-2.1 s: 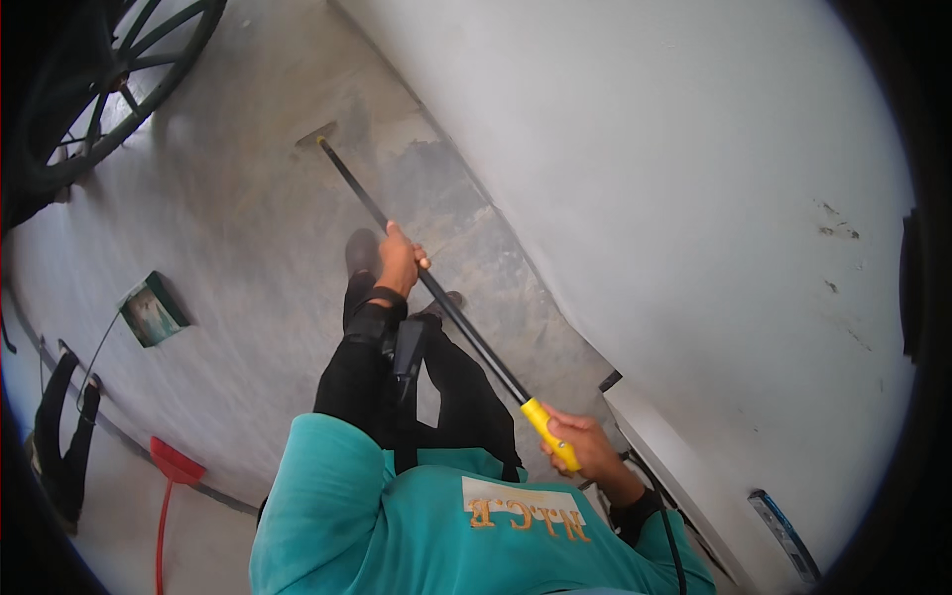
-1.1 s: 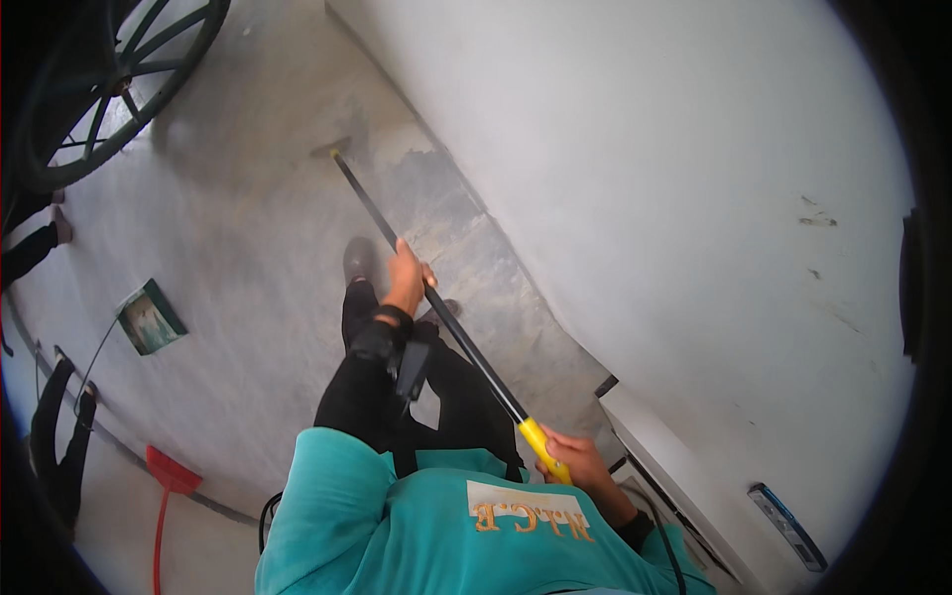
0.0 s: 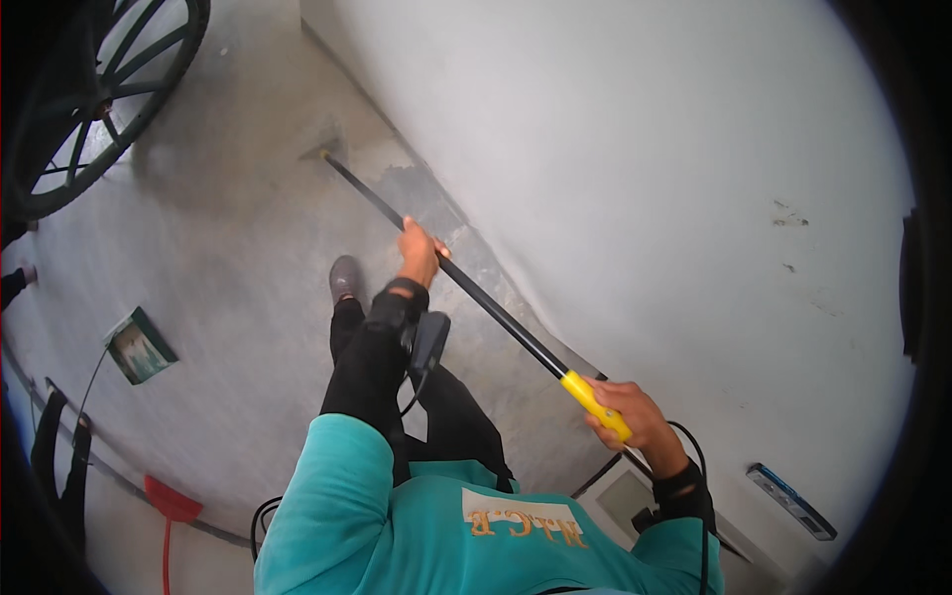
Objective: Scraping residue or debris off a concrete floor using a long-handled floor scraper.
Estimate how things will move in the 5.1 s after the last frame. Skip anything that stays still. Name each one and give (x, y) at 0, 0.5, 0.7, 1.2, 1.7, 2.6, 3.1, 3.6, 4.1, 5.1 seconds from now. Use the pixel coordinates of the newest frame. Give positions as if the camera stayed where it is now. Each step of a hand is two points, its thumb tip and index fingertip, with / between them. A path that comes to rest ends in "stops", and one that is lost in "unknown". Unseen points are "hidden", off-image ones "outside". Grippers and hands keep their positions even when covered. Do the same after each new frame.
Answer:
black floor scraper with yellow grip: (469, 286) (481, 290) (477, 268) (483, 333) (476, 321) (464, 289) (472, 265) (469, 294) (468, 305) (488, 302)
left hand: (405, 217)/(425, 232) (416, 221)/(437, 233) (407, 193)/(429, 207) (449, 294)/(466, 309) (416, 264)/(439, 281) (387, 227)/(411, 241) (390, 212)/(410, 220) (394, 232)/(414, 246) (400, 239)/(422, 254) (438, 253)/(459, 269)
right hand: (604, 389)/(583, 381) (611, 385)/(592, 376) (592, 374)/(571, 364) (610, 434)/(601, 420) (591, 404)/(577, 396) (589, 366)/(570, 357) unknown

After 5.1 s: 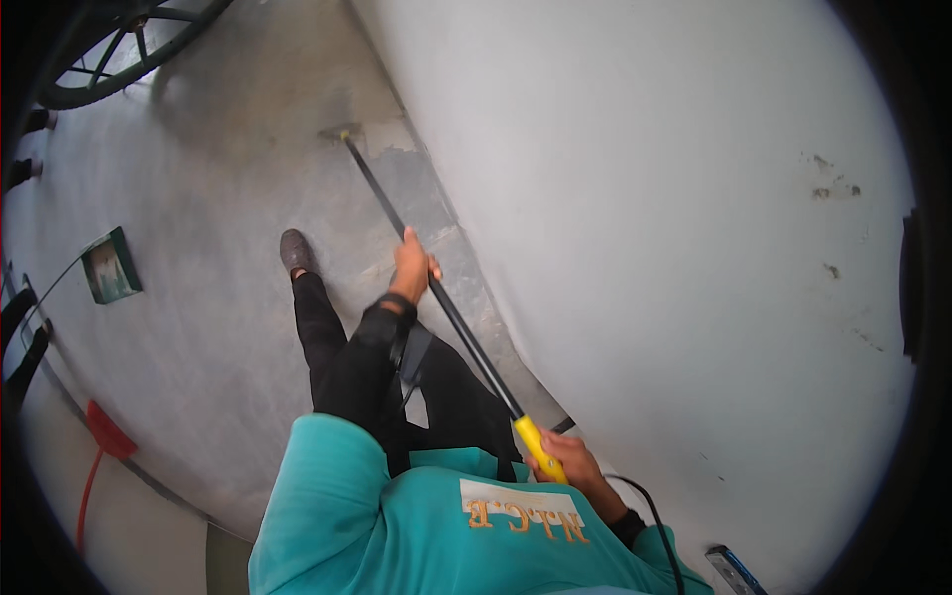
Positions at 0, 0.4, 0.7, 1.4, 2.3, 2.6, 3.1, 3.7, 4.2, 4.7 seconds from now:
black floor scraper with yellow grip: (445, 299) (454, 319) (446, 342) (450, 313) (460, 315) (456, 279) (464, 314) (478, 285) (475, 248) (483, 262)
left hand: (407, 238)/(425, 261) (413, 250)/(428, 271) (415, 281)/(432, 303) (413, 235)/(428, 260) (422, 235)/(438, 257) (416, 202)/(431, 226) (425, 231)/(445, 252) (432, 202)/(447, 221) (426, 167)/(440, 190) (430, 180)/(445, 198)
right hand: (549, 447)/(530, 436) (558, 459)/(545, 445) (545, 479)/(538, 460) (553, 454)/(531, 443) (575, 447)/(550, 443) (567, 419)/(541, 415) (568, 451)/(549, 440) (593, 421)/(567, 415) (584, 383)/(561, 391) (605, 386)/(578, 387)

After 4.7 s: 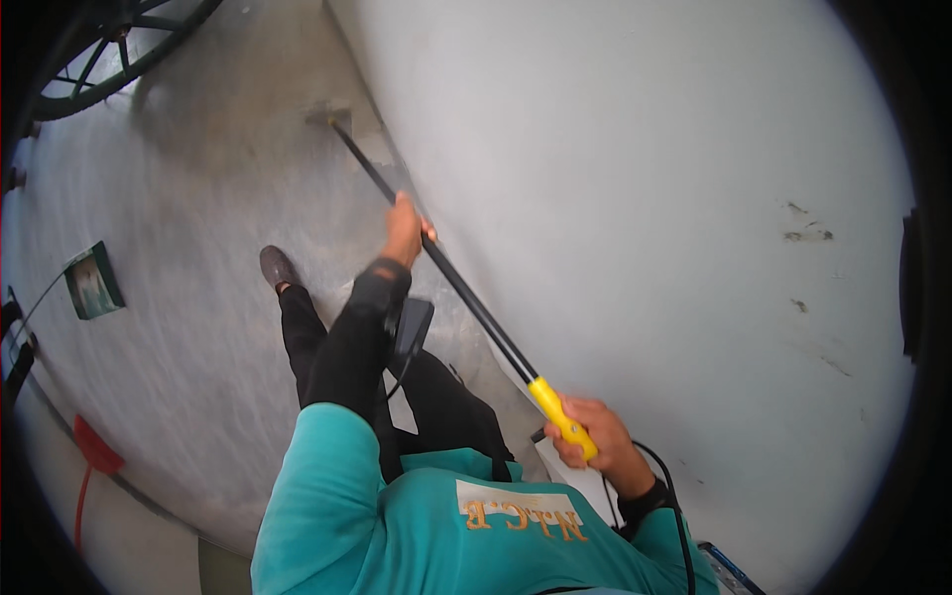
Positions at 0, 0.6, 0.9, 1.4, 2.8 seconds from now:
black floor scraper with yellow grip: (455, 280) (459, 331) (453, 330) (435, 313) (460, 321)
left hand: (402, 195)/(418, 212) (424, 260)/(440, 283) (412, 262)/(425, 283) (398, 240)/(412, 266) (420, 240)/(433, 260)
right hand: (575, 400)/(550, 400) (560, 481)/(547, 463) (557, 470)/(547, 452) (530, 456)/(516, 443) (561, 449)/(551, 431)

